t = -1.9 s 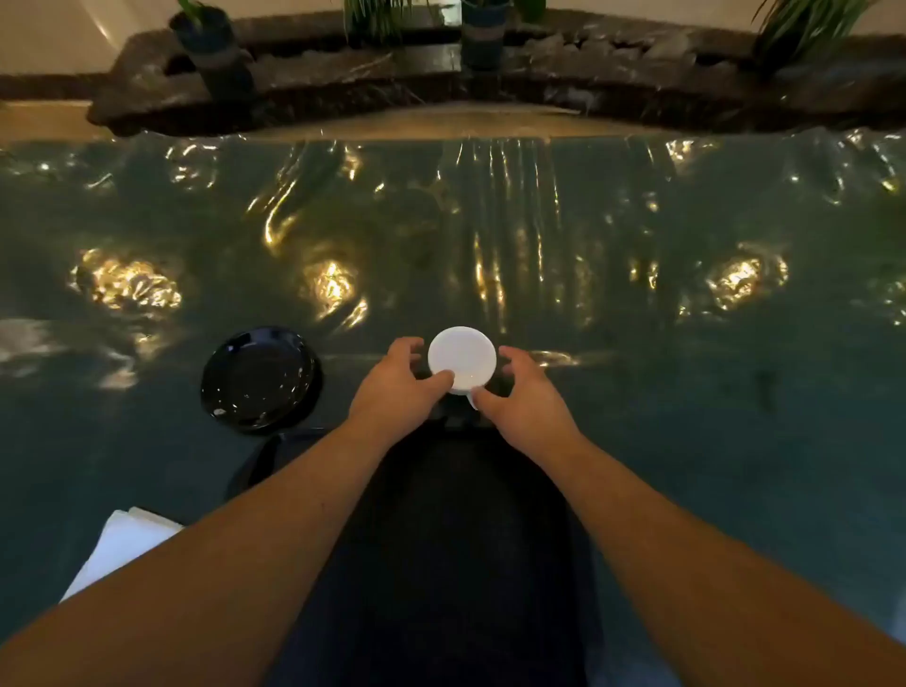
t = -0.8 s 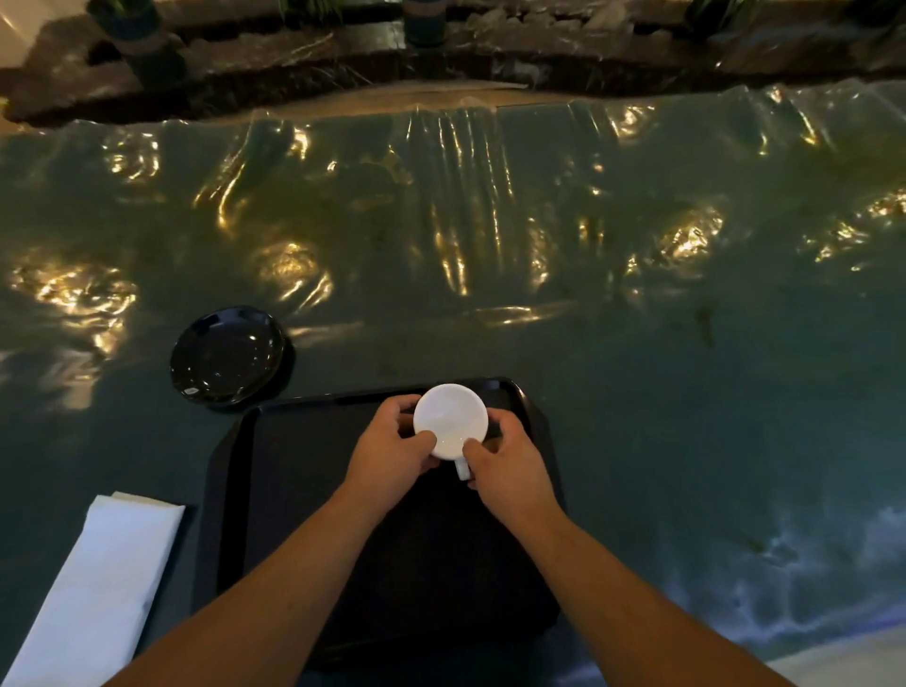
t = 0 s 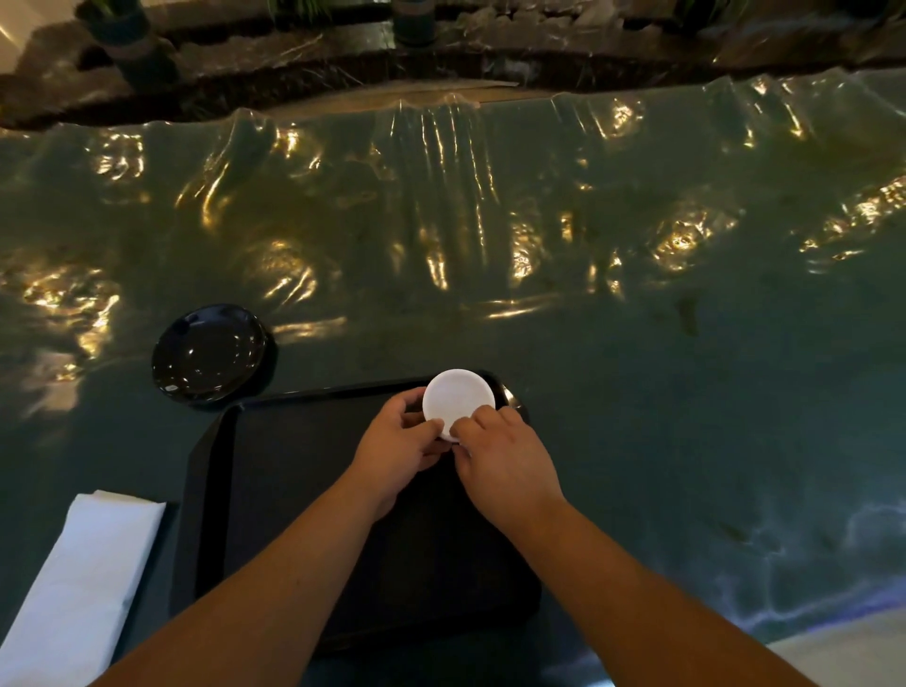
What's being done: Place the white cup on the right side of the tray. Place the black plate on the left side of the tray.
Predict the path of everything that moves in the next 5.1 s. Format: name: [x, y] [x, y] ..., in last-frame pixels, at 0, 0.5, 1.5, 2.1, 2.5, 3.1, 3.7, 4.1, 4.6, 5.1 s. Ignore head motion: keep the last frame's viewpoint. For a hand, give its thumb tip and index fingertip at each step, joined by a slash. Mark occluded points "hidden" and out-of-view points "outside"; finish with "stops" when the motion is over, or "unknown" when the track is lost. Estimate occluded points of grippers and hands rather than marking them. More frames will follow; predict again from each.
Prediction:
white cup: [459, 402] [475, 394] [474, 395] [474, 395] [474, 395] [474, 395] [475, 393] [456, 391] [471, 387] [475, 387]
small black plate: [210, 353] [210, 353] [208, 354] [287, 430] [335, 464] [348, 446] [360, 439] stops
left hand: [439, 420]/[432, 390] [456, 412]/[446, 382] [173, 378]/[167, 365] [237, 443]/[236, 436] [285, 472]/[288, 457] [298, 471]/[295, 456] [310, 460]/[305, 448] stops
right hand: [460, 444]/[463, 433] [471, 427]/[471, 417] [236, 340]/[260, 324] [339, 416]/[333, 402] [390, 456]/[385, 442] [406, 446]/[405, 434] [442, 439]/[451, 408] [437, 424]/[439, 411] [450, 418]/[453, 407] [420, 427]/[425, 411]

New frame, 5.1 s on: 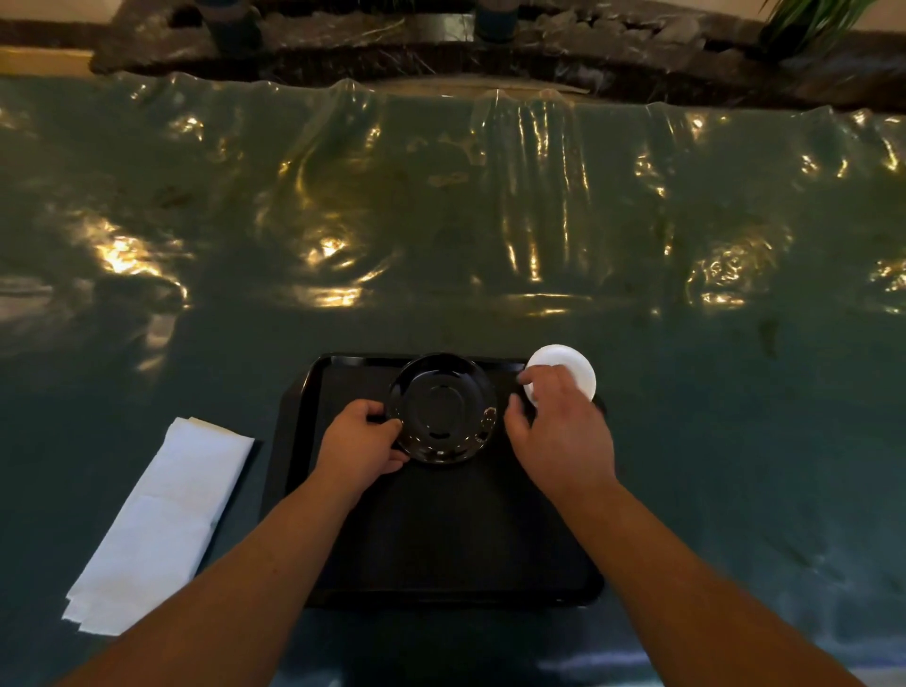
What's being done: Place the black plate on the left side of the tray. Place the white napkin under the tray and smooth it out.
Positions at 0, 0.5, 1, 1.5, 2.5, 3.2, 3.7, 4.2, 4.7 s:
folded white napkin: [160, 524] [160, 524] [160, 524] [173, 512] [454, 521] [438, 516] stops
left hand: [395, 420]/[389, 411] [382, 414]/[374, 411] [150, 511]/[95, 496] [138, 540]/[114, 555] [406, 530]/[396, 493] [418, 561]/[418, 516] [417, 575]/[410, 529] [402, 515]/[387, 493] [400, 491]/[385, 493]
right hand: [514, 401]/[523, 387] [480, 414]/[489, 406] [200, 461]/[193, 413] [215, 445]/[230, 450] [506, 539]/[513, 501] [459, 557]/[452, 511] [466, 568]/[474, 512] [492, 539]/[493, 499] [486, 494]/[490, 497]

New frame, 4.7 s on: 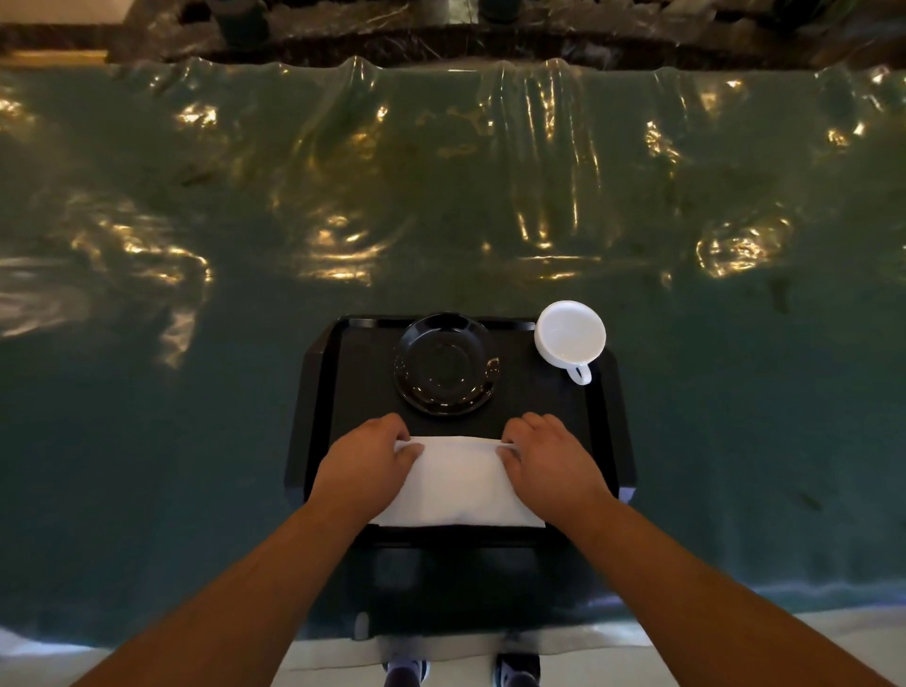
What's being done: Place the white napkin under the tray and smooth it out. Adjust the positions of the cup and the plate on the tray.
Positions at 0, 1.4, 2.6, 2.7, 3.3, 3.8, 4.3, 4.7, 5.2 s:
white cup: [571, 334] [571, 334] [560, 329] [551, 330] [523, 327] stops
folded white napkin: [456, 482] [456, 485] [456, 485] [456, 485] [456, 485] [456, 485] [453, 468] [456, 453] [452, 445]
left hand: [418, 441]/[404, 443] [406, 387]/[395, 378] [534, 348]/[516, 321] [525, 348]/[507, 322] [395, 380]/[366, 364] [390, 372]/[374, 355] [432, 502]/[429, 472] [430, 490]/[435, 453] [423, 463]/[409, 437]
right hand: [500, 443]/[505, 446] [494, 383]/[494, 382] [571, 353]/[579, 332] [563, 354]/[571, 333] [516, 419]/[509, 421] [484, 385]/[482, 390] [497, 492]/[488, 448] [499, 484]/[492, 439] [494, 469]/[489, 426]

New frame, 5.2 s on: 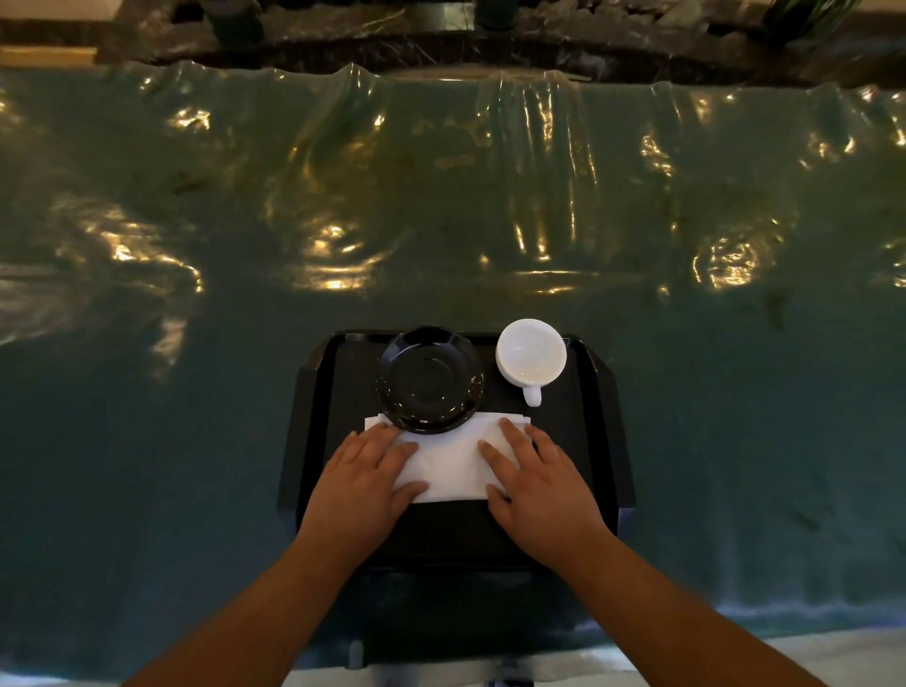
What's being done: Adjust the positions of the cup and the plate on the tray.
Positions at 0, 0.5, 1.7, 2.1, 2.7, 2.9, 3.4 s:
left hand: [421, 484]/[406, 455] [402, 456]/[386, 446] [397, 424]/[380, 411] [410, 479]/[402, 459] [407, 479]/[396, 452] [406, 476]/[395, 450] [403, 469]/[395, 445]
right hand: [493, 490]/[488, 444] [507, 453]/[510, 440] [551, 406]/[556, 386] [509, 478]/[502, 441] [503, 473]/[499, 434] stops

